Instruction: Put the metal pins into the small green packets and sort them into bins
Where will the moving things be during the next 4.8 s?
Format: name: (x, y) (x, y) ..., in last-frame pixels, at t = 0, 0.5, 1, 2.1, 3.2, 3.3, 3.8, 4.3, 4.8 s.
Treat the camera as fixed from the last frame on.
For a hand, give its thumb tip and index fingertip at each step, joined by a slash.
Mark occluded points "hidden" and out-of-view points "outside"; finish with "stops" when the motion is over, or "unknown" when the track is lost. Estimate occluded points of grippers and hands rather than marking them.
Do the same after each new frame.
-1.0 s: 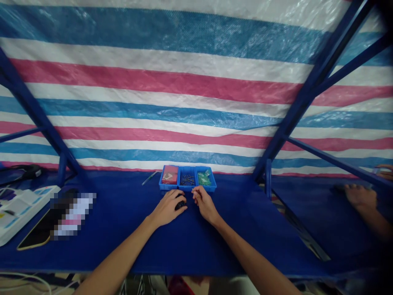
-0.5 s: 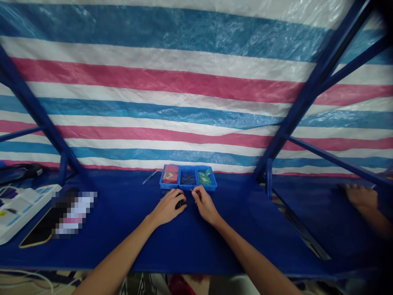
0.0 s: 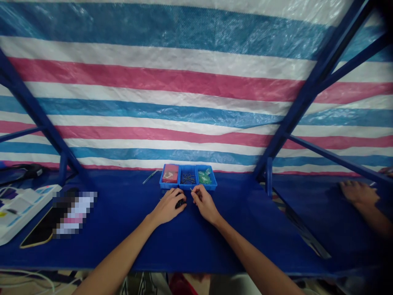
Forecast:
few thin metal pins: (196, 193) (196, 194) (197, 193) (198, 191) (198, 189) (198, 190) (190, 200) (191, 197) (195, 193)
right hand: (193, 193)/(193, 194) (191, 194)/(192, 195) (192, 191)/(193, 193) (196, 187)/(197, 193) (196, 187)/(193, 186) (194, 189)/(192, 187) (187, 203)/(187, 202) (191, 197)/(190, 199) (196, 192)/(190, 193)

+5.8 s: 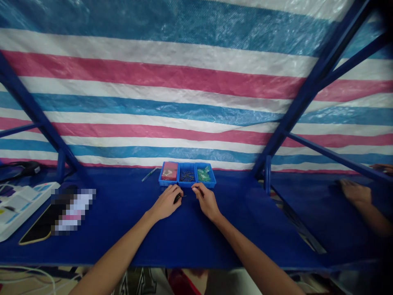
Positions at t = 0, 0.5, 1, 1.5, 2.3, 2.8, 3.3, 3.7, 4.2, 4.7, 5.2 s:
right hand: (195, 188)/(192, 189) (196, 188)/(192, 186) (194, 189)/(194, 191) (195, 185)/(194, 187) (194, 187)/(192, 187) (193, 186)/(197, 192) (193, 189)/(191, 190) (195, 186)/(195, 189) (198, 182)/(197, 189) (199, 181)/(197, 186) (188, 195)/(188, 195)

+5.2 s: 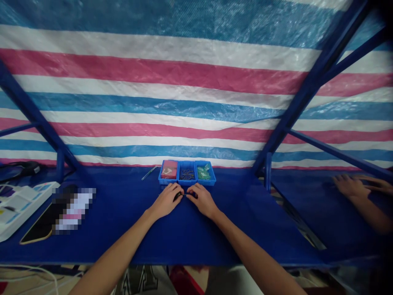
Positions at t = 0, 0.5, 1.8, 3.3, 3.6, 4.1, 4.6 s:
few thin metal pins: (192, 194) (195, 191) (197, 189) (198, 188) (196, 185) (190, 195) (188, 195)
right hand: (188, 193)/(188, 193) (190, 190)/(190, 192) (191, 187)/(195, 189) (194, 182)/(194, 190) (193, 183)/(190, 184) (188, 195)/(187, 197) (188, 195)/(188, 197)

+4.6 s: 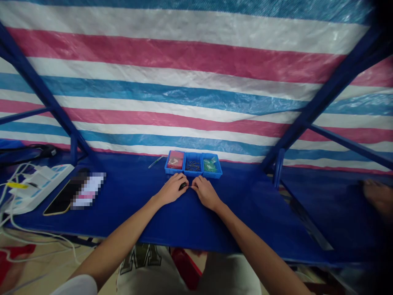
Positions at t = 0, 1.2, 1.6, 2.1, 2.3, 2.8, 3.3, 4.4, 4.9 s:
few thin metal pins: (194, 186) (201, 182) (202, 180) (205, 181) (205, 180) (205, 179) (207, 178) (192, 187) (198, 184)
left hand: (188, 186)/(189, 187) (188, 187)/(189, 187) (188, 187)/(189, 187) (188, 186)/(189, 187) (189, 186)/(189, 187) (189, 186)/(189, 187) (189, 186)/(189, 187) (184, 187)/(190, 179) (186, 185)/(189, 185)
right hand: (194, 186)/(193, 187) (199, 180)/(200, 182) (199, 177)/(196, 178) (200, 178)/(202, 183) (199, 177)/(200, 180) (202, 176)/(199, 178) (203, 175)/(202, 180) (191, 189)/(186, 184) (197, 183)/(194, 184)

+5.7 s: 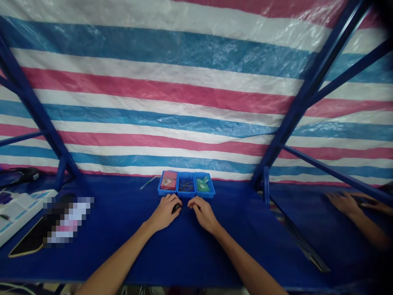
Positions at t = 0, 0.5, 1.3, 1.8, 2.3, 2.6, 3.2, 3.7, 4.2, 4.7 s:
few thin metal pins: (193, 205) (193, 205) (195, 199) (197, 201) (195, 203) (196, 202) (195, 203) (199, 199) (198, 197) (194, 198)
right hand: (194, 203)/(188, 207) (189, 203)/(186, 204) (195, 198)/(190, 196) (193, 200)/(194, 201) (193, 201)/(192, 203) (192, 198)/(190, 199) (194, 201)/(192, 203) (195, 195)/(194, 196) (195, 193)/(195, 202) (190, 196)/(188, 195)

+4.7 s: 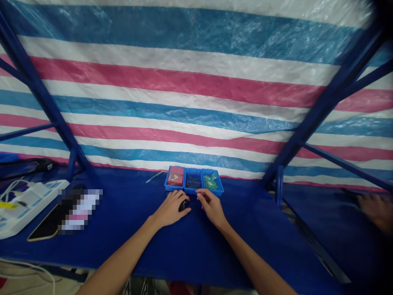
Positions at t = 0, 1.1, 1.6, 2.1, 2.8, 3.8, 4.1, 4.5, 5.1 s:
few thin metal pins: (203, 196) (197, 201) (201, 202) (201, 200) (205, 197) (207, 197) (206, 197) (206, 195) (197, 209)
right hand: (199, 194)/(196, 192) (195, 202)/(194, 203) (197, 198)/(197, 201) (196, 200)/(195, 198) (201, 195)/(201, 196) (203, 192)/(201, 197) (203, 191)/(203, 199) (203, 189)/(202, 195) (193, 208)/(193, 210)

